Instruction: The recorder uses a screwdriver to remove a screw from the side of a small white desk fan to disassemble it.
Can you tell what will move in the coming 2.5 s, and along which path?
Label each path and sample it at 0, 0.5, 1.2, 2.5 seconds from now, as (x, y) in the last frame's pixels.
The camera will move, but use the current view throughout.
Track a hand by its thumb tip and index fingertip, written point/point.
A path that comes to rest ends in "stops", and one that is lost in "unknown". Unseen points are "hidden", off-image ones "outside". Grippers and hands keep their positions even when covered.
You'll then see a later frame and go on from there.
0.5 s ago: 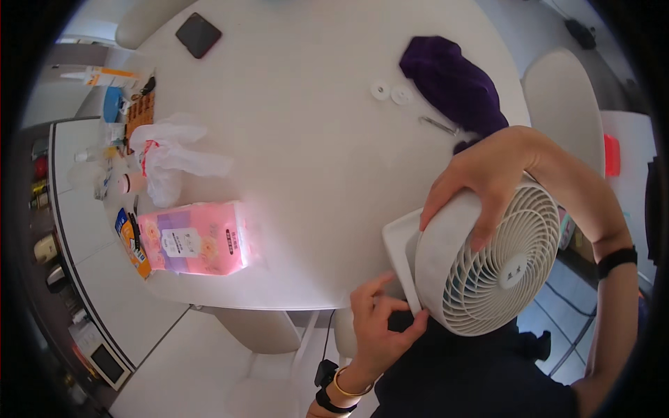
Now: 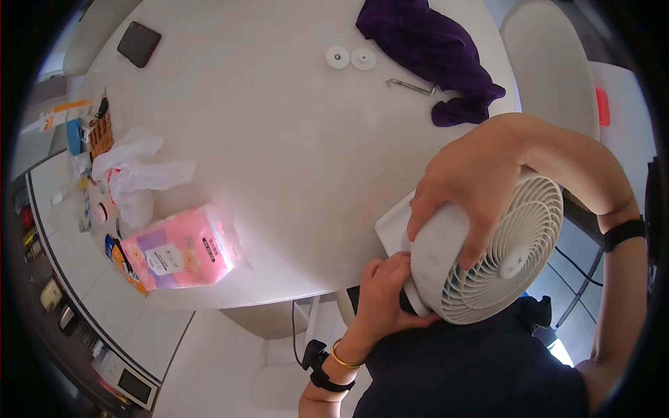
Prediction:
small white desk fan: (481, 251) (482, 255) (482, 264) (486, 245)
left hand: (437, 315)/(419, 258) (434, 306)/(416, 276) stops
right hand: (469, 268)/(425, 232) (472, 263)/(429, 230) (477, 281)/(434, 234) (452, 213)/(435, 215)

